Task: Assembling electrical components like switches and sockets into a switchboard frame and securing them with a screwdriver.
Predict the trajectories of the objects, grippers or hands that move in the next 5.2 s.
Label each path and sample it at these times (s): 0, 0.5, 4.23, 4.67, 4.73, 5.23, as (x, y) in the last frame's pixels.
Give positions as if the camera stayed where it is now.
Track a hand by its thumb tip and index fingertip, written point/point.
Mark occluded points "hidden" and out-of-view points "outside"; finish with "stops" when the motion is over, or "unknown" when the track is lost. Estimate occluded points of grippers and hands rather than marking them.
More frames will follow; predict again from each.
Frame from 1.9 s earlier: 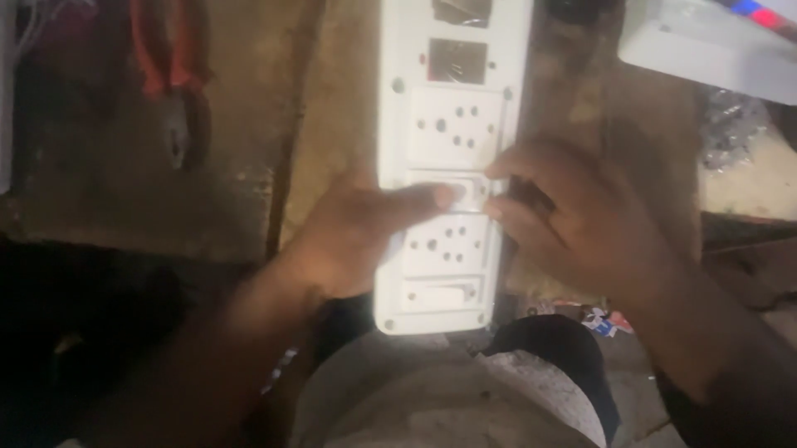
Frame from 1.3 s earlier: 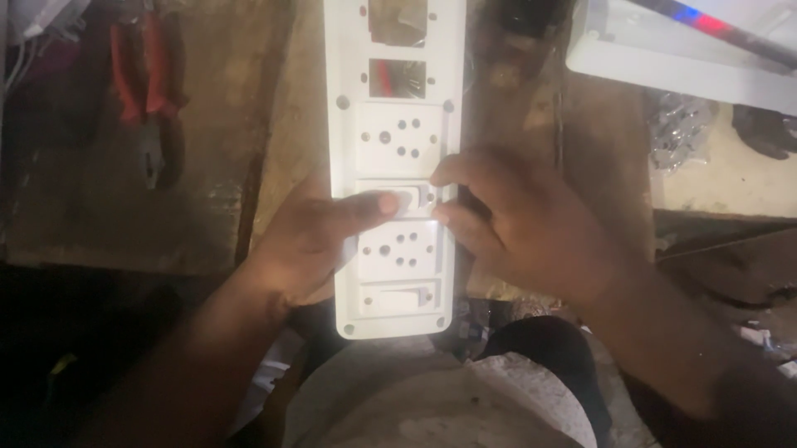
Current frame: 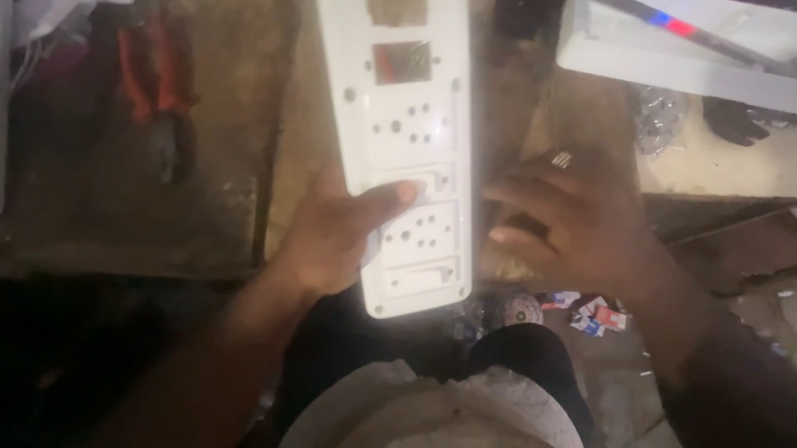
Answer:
white switchboard frame: (405, 100) (417, 105) hidden outside outside outside
right hand: (490, 233)/(491, 188) (509, 219)/(509, 181) unknown

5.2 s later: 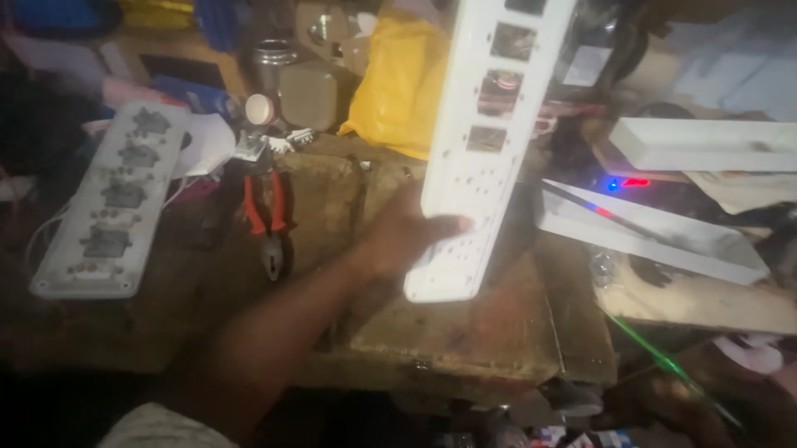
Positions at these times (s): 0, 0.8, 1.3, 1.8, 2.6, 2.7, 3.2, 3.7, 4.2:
white switchboard frame: (482, 162) (453, 172) (448, 171) (438, 176) (455, 189) (454, 190) (456, 203) (455, 206) (451, 197)
green screwdriver: (673, 370) (508, 183) (523, 185) (544, 237) (553, 262) (551, 259) (532, 250) (550, 256) (541, 253)
left hand: (464, 223)/(473, 204) (457, 232)/(471, 210) (458, 242)/(472, 211) (459, 236)/(465, 207) (475, 248)/(480, 223) (475, 249)/(480, 223) (475, 258)/(480, 238) (477, 259)/(484, 241) (474, 250)/(478, 235)
right hand: (702, 389)/(709, 368) (486, 234)/(496, 206) (512, 231)/(515, 204) (579, 268)/(554, 228) (563, 289)/(548, 243) (565, 299)/(552, 242) (593, 301)/(550, 240) (564, 265)/(571, 265) (556, 261)/(563, 254)

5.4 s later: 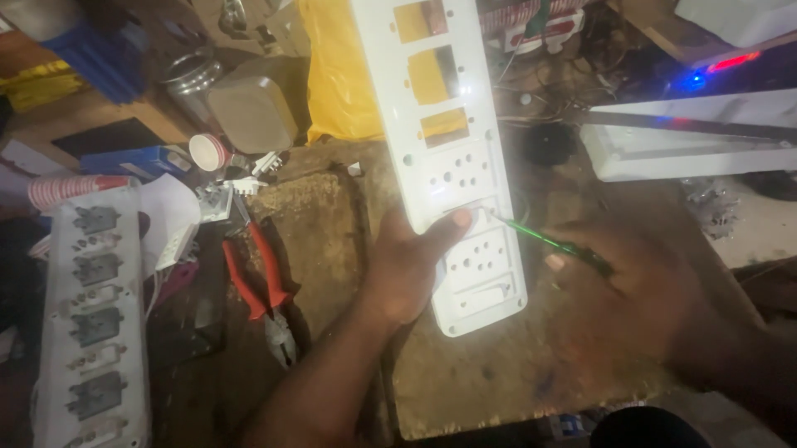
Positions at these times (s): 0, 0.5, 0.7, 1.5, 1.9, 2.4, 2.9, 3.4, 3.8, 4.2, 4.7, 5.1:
white switchboard frame: (446, 152) (451, 166) (456, 168) (468, 166) (482, 166) (499, 167) stops
green screwdriver: (550, 243) (559, 248) (553, 248) (586, 257) (551, 260) (562, 200) (537, 198) (537, 199) (538, 200) (607, 274) (566, 271) (551, 266)
left hand: (463, 218)/(470, 194) (469, 225)/(478, 206) (472, 229)/(480, 208) (482, 248)/(484, 225) (489, 253)/(492, 227) (495, 236)/(505, 205) (487, 248)/(493, 190) (495, 251)/(504, 209) (494, 261)/(502, 219) (494, 261)/(496, 200) (499, 260)/(496, 217) (495, 262)/(494, 221)
right hand: (559, 278)/(550, 234) (581, 265)/(563, 237) (575, 287)/(557, 236) (592, 284)/(578, 238) (589, 298)/(566, 254) (531, 259)/(517, 220) (506, 263)/(509, 223) (507, 263)/(508, 225) (517, 261)/(517, 224) (624, 306)/(626, 284) (602, 311)/(597, 272) (622, 326)/(586, 268)

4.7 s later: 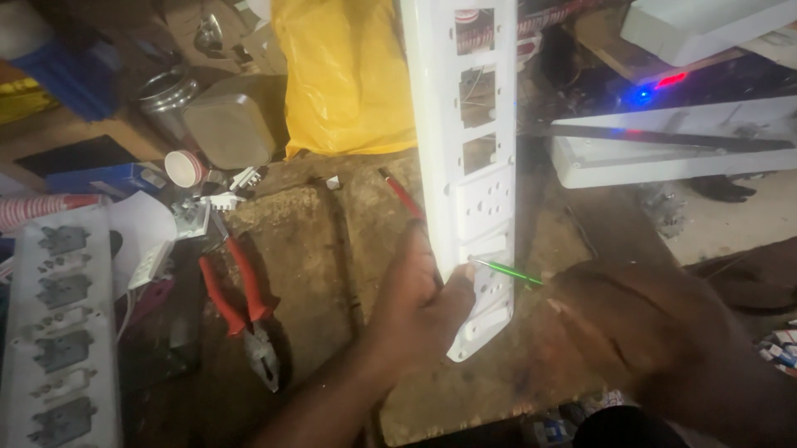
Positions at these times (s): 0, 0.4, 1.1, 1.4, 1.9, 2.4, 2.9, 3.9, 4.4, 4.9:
white switchboard frame: (473, 180) (474, 180) (459, 182) (452, 181) (448, 182) (448, 186) (454, 181) (429, 168) (442, 172) (432, 167)
green screwdriver: (536, 281) (521, 277) (521, 267) (510, 264) (505, 264) (529, 273) (507, 266) (491, 252) (496, 250) (499, 259)
left hand: (471, 271)/(467, 229) (467, 274)/(466, 233) (465, 268)/(454, 237) (460, 272)/(450, 232) (456, 269)/(448, 233) (454, 272)/(446, 236) (453, 267)/(448, 229) (449, 256)/(437, 227) (453, 256)/(442, 233) (451, 259)/(445, 239)
right hand: (570, 320)/(565, 282) (589, 335)/(554, 279) (551, 286)/(544, 274) (567, 309)/(537, 270) (564, 306)/(529, 265) (538, 292)/(526, 266) (521, 282)/(514, 284) (539, 303)/(511, 251) (553, 281)/(522, 246) (527, 283)/(506, 268)

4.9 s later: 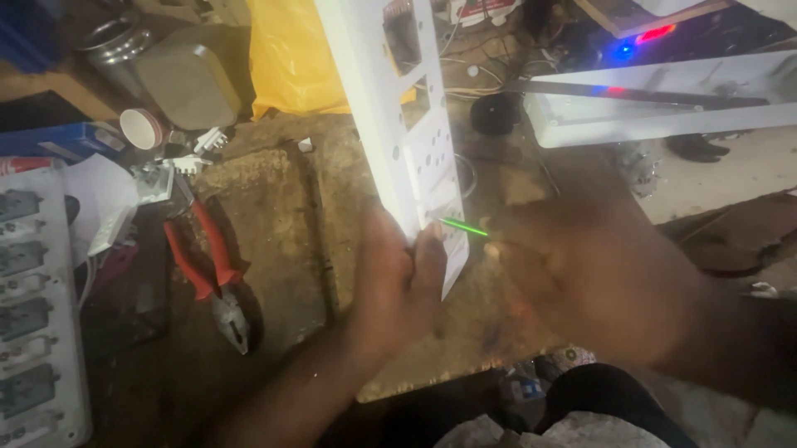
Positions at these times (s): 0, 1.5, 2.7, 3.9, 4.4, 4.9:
white switchboard frame: (408, 134) (375, 174) (374, 153) (371, 141) (368, 138) (371, 144)
green screwdriver: (481, 233) (481, 219) (530, 220) hidden hidden hidden
left hand: (431, 234)/(425, 213) (426, 234)/(422, 211) (402, 221)/(413, 192) (372, 195)/(402, 172) (367, 195)/(394, 164) (370, 194)/(397, 163)
right hand: (510, 259)/(489, 243) (534, 250)/(510, 210) (530, 247)/(519, 198) unknown

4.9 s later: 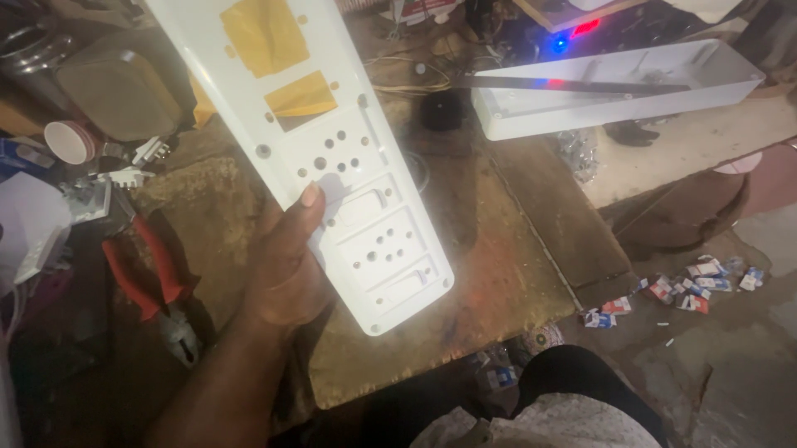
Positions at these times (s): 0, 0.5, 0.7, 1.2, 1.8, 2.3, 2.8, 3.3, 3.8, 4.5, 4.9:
white switchboard frame: (314, 132) (317, 114) (367, 156) (430, 175) (474, 176) (449, 182) (456, 185) (459, 185) (464, 205) (325, 158) (328, 195)
green screwdriver: hidden (551, 160) (514, 188) (553, 203) (553, 203) (553, 203) (553, 203) (553, 203) (553, 203) (553, 203) hidden
small white switch module: (128, 178) (128, 178) (128, 178) (128, 178) hidden hidden (276, 116) (453, 198) (473, 191) (316, 138) (323, 176)
left hand: (312, 190)/(349, 152) (283, 158)/(325, 149) (328, 178)/(357, 167) (374, 215)/(400, 194) (163, 127)/(156, 117) (87, 112)/(76, 109) (282, 146)/(282, 87) (414, 228)/(433, 174) (471, 187)/(477, 167) (243, 131)/(278, 163) (267, 147)/(284, 161)
right hand: (732, 238)/(712, 202) (547, 232)/(543, 197) (504, 225)/(502, 188) (509, 102)/(509, 69) (526, 75)/(490, 75) (514, 39)/(465, 37) (524, 40)/(473, 59) (526, 35)/(483, 56) (520, 42)/(458, 50) (476, 118)/(468, 109) (454, 188)/(441, 163)

